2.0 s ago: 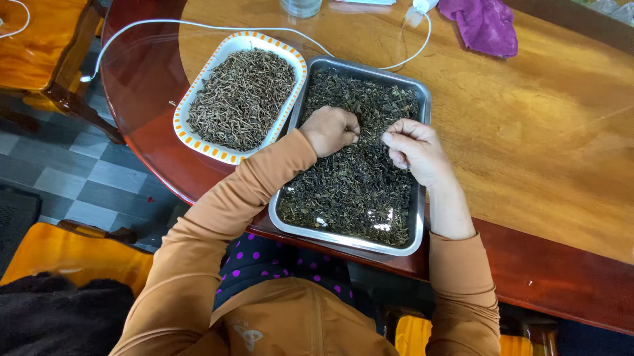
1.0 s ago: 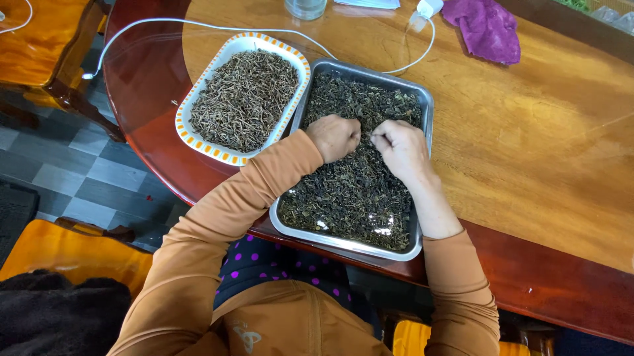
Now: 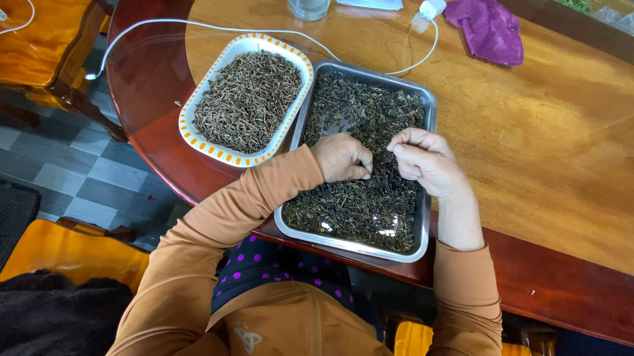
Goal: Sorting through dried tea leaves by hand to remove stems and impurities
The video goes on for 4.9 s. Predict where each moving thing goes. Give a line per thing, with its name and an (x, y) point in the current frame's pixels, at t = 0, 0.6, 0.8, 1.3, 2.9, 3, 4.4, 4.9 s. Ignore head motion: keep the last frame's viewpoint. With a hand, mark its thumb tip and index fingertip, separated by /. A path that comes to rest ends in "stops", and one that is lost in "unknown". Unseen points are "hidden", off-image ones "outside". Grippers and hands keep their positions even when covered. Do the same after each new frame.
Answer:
left hand: (369, 176)/(373, 174) (370, 128)/(368, 134) (366, 119)/(366, 122) (369, 122)/(368, 129) (352, 155)/(352, 154) (352, 153)/(350, 151) (363, 135)/(352, 137) (362, 151)/(361, 145)
right hand: (395, 149)/(390, 146) (348, 197)/(344, 200) (354, 187)/(346, 188) (407, 132)/(405, 134) (376, 167)/(371, 163) (383, 165)/(381, 160) unknown

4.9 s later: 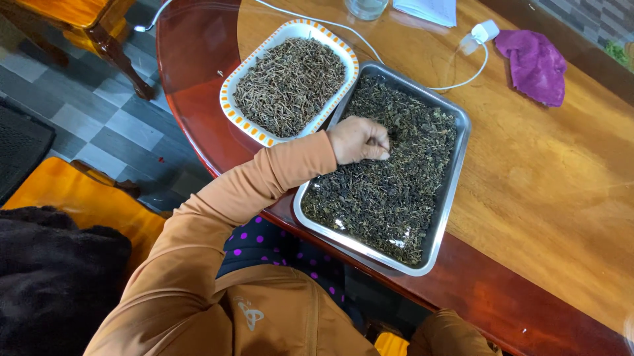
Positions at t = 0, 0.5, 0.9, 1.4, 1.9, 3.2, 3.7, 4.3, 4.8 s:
left hand: (387, 156)/(387, 150) (353, 159)/(357, 154) (360, 161)/(363, 159) (381, 150)/(380, 147) (386, 141)/(390, 142) (374, 141)/(377, 138) (366, 169)/(369, 165) (385, 128)/(387, 128) (370, 156)/(374, 157)

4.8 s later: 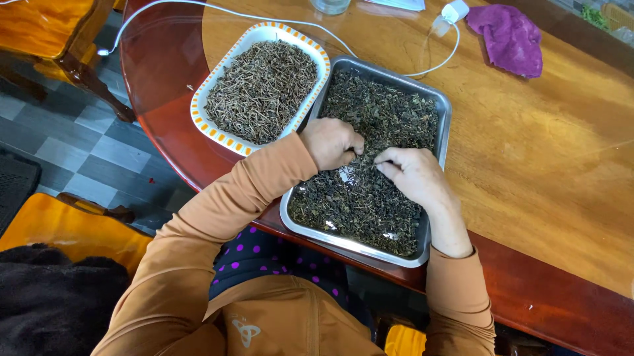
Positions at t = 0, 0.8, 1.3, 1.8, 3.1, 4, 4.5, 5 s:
left hand: (353, 152)/(358, 151) (362, 135)/(360, 135) (351, 154)/(354, 153) (363, 137)/(361, 140) (371, 150)/(374, 141) (376, 142)/(372, 142) (376, 139)/(375, 139) (369, 127)/(368, 128)
right hand: (382, 163)/(374, 159) (376, 159)/(370, 155) (370, 168)/(369, 173) (381, 159)/(377, 156) (379, 159)/(375, 157) (375, 147)/(376, 149) (378, 146)/(377, 148) (384, 148)/(373, 141)

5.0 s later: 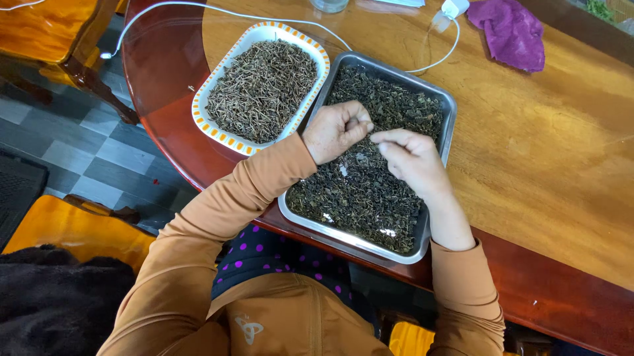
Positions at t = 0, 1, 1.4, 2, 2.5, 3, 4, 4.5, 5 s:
left hand: (369, 125)/(368, 126) (364, 129)/(367, 125) (338, 124)/(341, 122) (362, 136)/(360, 143) (360, 141)/(358, 139) (358, 151)/(362, 151) (344, 173)/(354, 169) (349, 177)/(356, 171) (350, 166)/(351, 162)
right hand: (384, 145)/(372, 139) (376, 150)/(370, 149) (397, 163)/(398, 154) (392, 153)/(386, 147) (367, 161)/(366, 156) (385, 150)/(381, 154) (397, 151)/(386, 147) (364, 193)/(362, 191) (380, 161)/(379, 160)

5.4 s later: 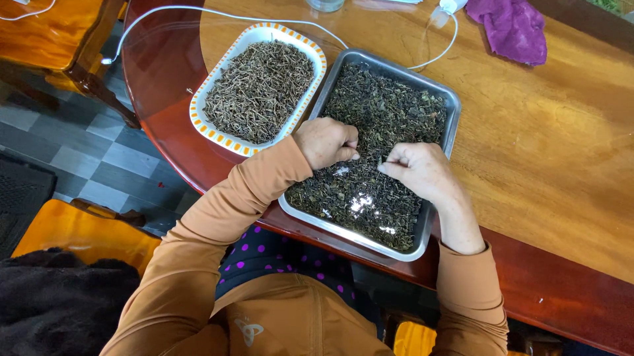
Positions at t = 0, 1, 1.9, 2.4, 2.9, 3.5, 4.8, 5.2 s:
left hand: (354, 153)/(349, 149) (337, 129)/(342, 125) (384, 171)/(387, 168) (381, 155)/(383, 156) (374, 132)/(372, 134) (366, 115)/(375, 113) (393, 143)/(396, 140) (377, 118)/(381, 124)
right hand: (381, 165)/(386, 167) (380, 168)/(380, 166) (424, 133)/(418, 128) (424, 137)/(424, 126) (388, 166)/(387, 162) (379, 168)/(381, 162) (388, 143)/(383, 148) (396, 138)/(392, 142)

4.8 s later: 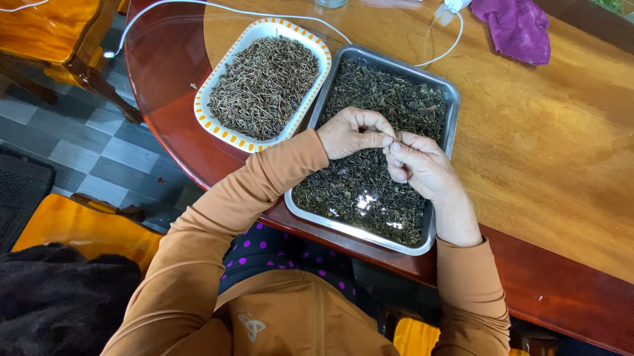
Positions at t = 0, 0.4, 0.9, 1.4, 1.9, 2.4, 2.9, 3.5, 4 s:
left hand: (397, 142)/(400, 138) (381, 117)/(385, 122) (376, 120)/(383, 119) (359, 148)/(364, 145) (348, 165)/(350, 162) (350, 164)/(350, 161) (352, 156)/(350, 156) (368, 128)/(367, 128) (369, 104)/(373, 112)
right hand: (392, 142)/(387, 146) (399, 136)/(396, 140) (398, 144)/(393, 142) (376, 155)/(370, 152) (399, 143)/(395, 146) (397, 148)/(390, 145) (403, 148)/(399, 144) (397, 158)/(397, 156) (374, 163)/(368, 160)

